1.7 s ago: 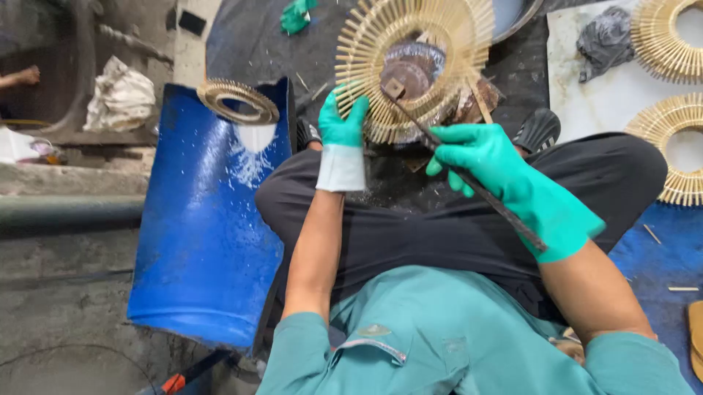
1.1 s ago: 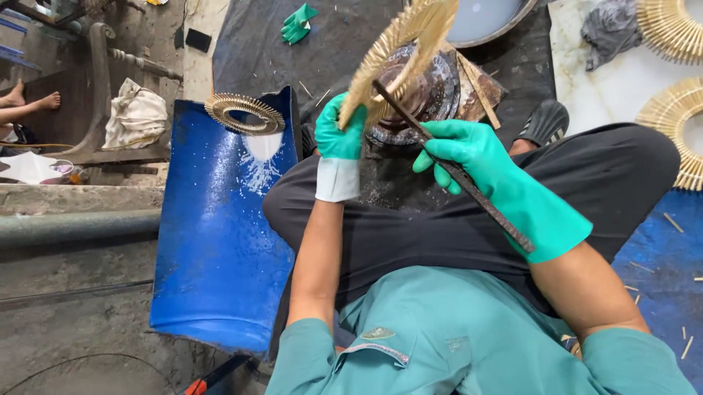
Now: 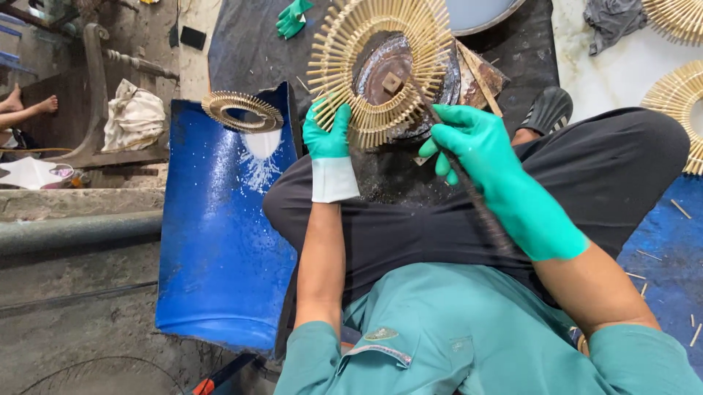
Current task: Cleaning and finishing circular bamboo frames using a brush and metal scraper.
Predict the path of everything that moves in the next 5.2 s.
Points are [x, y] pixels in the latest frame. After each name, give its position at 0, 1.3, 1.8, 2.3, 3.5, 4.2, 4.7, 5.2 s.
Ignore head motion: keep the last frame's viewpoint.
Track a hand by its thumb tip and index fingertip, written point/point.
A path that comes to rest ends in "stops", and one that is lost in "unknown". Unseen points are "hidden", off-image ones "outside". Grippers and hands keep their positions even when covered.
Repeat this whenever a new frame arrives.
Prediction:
spoked circular bamboo frame: [381, 61] [400, 66] [389, 66] [410, 65] [412, 69] [407, 68] [397, 72] [402, 72]
long flat metal scraper: [456, 165] [471, 184] [453, 152] [455, 165] [458, 167] [455, 169] [458, 161] [457, 155]
left hand: [346, 108]/[333, 95] [356, 109]/[343, 96] [354, 112]/[340, 99] [366, 111]/[350, 92] [366, 115]/[355, 101] [376, 121]/[359, 101] [359, 114]/[348, 102] [361, 114]/[349, 100]
right hand: [434, 134]/[425, 116] [433, 145]/[424, 131] [439, 136]/[430, 119] [435, 145]/[422, 130] [438, 141]/[425, 124] [433, 144]/[421, 137] [436, 146]/[424, 132] [439, 140]/[430, 142]

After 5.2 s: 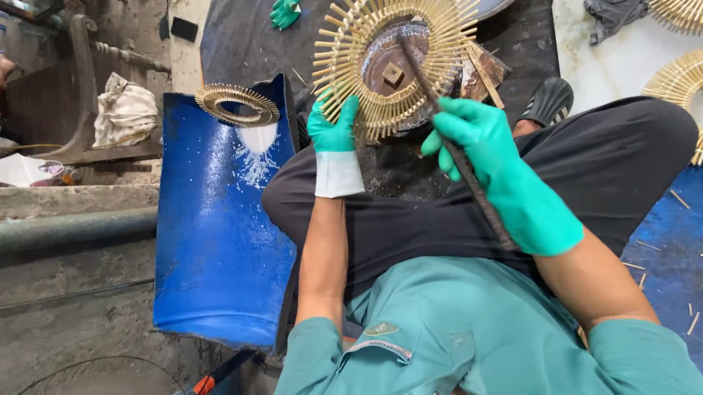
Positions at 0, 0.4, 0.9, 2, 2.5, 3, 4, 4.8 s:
spoked circular bamboo frame: [395, 55] [402, 56] [393, 53] [393, 53] [399, 50] [395, 37] stops
long flat metal scraper: [455, 143] [459, 160] [454, 163] [483, 184] [459, 153] [475, 172] [467, 164] [493, 179]
right hand: [436, 127]/[426, 129] [434, 136]/[420, 129] [435, 127]/[421, 116] [435, 130]/[421, 118] [433, 122]/[420, 112] [433, 129]/[420, 115] [435, 135]/[422, 122] [435, 131]/[422, 123]

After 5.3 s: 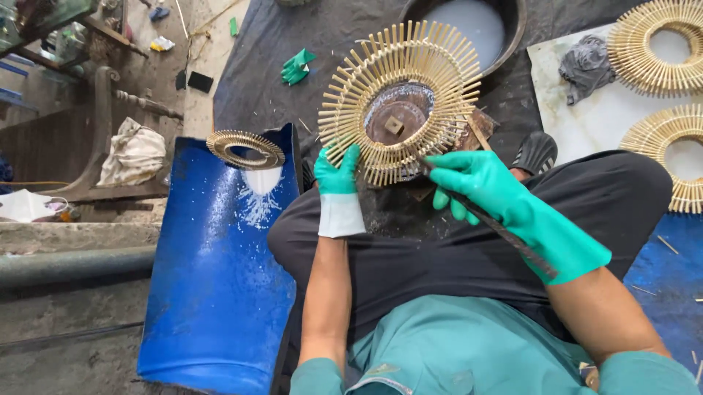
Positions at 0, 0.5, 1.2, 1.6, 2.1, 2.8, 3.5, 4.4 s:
spoked circular bamboo frame: [400, 103] [407, 113] [398, 111] [379, 118] [376, 127] [376, 136] [378, 134] [387, 138]
long flat metal scraper: [487, 217] [464, 199] [489, 225] [486, 117] [443, 111] [430, 111] [436, 115] [479, 132]
round brown mould with square nut: [397, 124] [397, 124] [397, 124] [397, 124] [397, 124] [397, 124] [397, 124] [382, 140]
left hand: [355, 149]/[347, 138] [364, 157]/[350, 144] [355, 156]/[346, 146] [357, 166]/[346, 154] [345, 164]/[315, 146] [349, 171]/[334, 163] [400, 158]/[388, 115] [401, 161]/[373, 126]
right hand: [434, 176]/[425, 168] [436, 165]/[422, 158] [436, 182]/[425, 177] [488, 92]/[461, 105] [420, 119]/[430, 120] [409, 116]/[415, 118] [415, 121]/[423, 122] [473, 105]/[469, 101]

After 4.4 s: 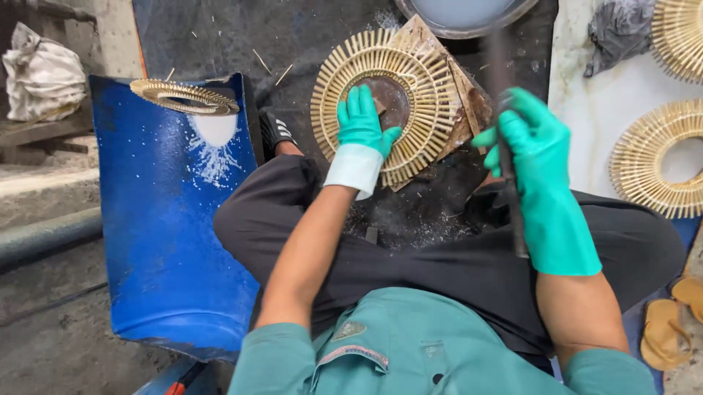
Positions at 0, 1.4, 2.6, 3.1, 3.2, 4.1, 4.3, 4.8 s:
long flat metal scraper: [507, 143] [510, 221] [508, 180] [458, 196] [470, 198] [481, 201] [480, 204] [476, 185]
round brown mould with square nut: [379, 106] [394, 108] [385, 109] [386, 113] [387, 116] [388, 113] [385, 115] [382, 110]
left hand: [399, 135]/[368, 87] [392, 142]/[379, 85] [399, 140]/[374, 93] [403, 143]/[378, 94] [401, 143]/[377, 96] [402, 136]/[374, 89] [399, 144]/[381, 92] [400, 142]/[392, 102]
right hand: [510, 109]/[503, 93] [447, 182]/[438, 163] [512, 163]/[525, 127] [463, 172]/[458, 153] [468, 176]/[461, 157] [481, 180]/[473, 161] [480, 181]/[471, 163] [478, 170]/[475, 149]

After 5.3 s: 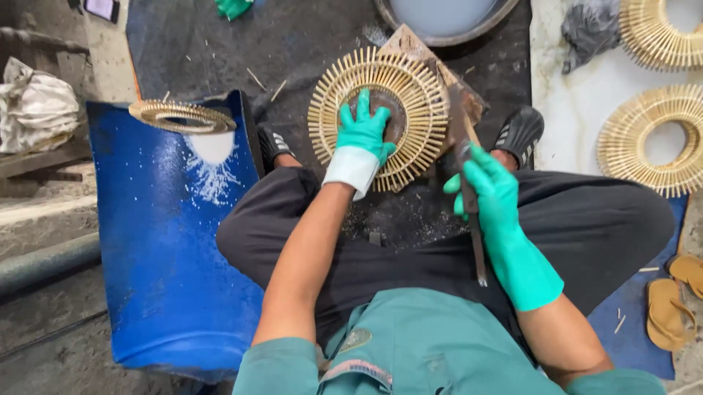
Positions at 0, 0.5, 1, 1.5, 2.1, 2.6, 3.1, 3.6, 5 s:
long flat metal scraper: [469, 184] [472, 187] [469, 193] [464, 199] [462, 202] [467, 199] [491, 150] [427, 100] [427, 100]
left hand: [391, 153]/[388, 117] [391, 150]/[387, 114] [403, 154]/[373, 99] [400, 154]/[373, 98] [395, 158]/[390, 106] [399, 149]/[392, 105] [350, 133]/[334, 110] [343, 132]/[340, 119] [364, 158]/[338, 116]
right hand: [467, 168]/[461, 149] [469, 172]/[462, 155] [468, 177]/[462, 160] [466, 178]/[459, 161] [465, 178]/[458, 160] [465, 175]/[458, 158] [489, 130]/[502, 97] [472, 93]/[478, 84] [374, 97]/[398, 98]

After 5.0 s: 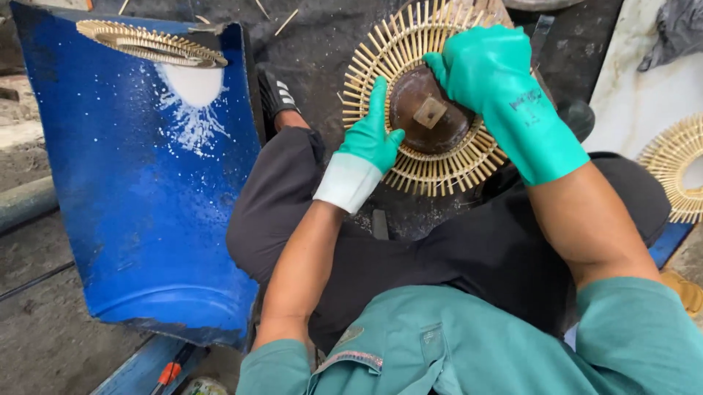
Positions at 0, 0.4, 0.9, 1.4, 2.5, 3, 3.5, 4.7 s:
spoked circular bamboo frame: [428, 101] [425, 108] [430, 107] [431, 113] [428, 100] [433, 101] [435, 115] [407, 89]
round brown mould with square nut: [429, 111] [421, 118] [423, 118] [421, 124] [423, 105] [424, 109] [401, 96] [401, 96]
left hand: [399, 135]/[377, 79] [370, 146]/[366, 116] [391, 92]/[392, 55] [384, 112]/[376, 73] [367, 102]/[375, 84] [381, 85]/[376, 63] [420, 192]/[451, 169] [332, 111]/[310, 87]
right hand: [430, 62]/[458, 69] [477, 25]/[488, 27] [452, 132]/[479, 159] [467, 116]/[491, 146] [466, 110]/[473, 137] [475, 101]/[481, 122] [570, 64]/[561, 78] [468, 80]/[476, 85]

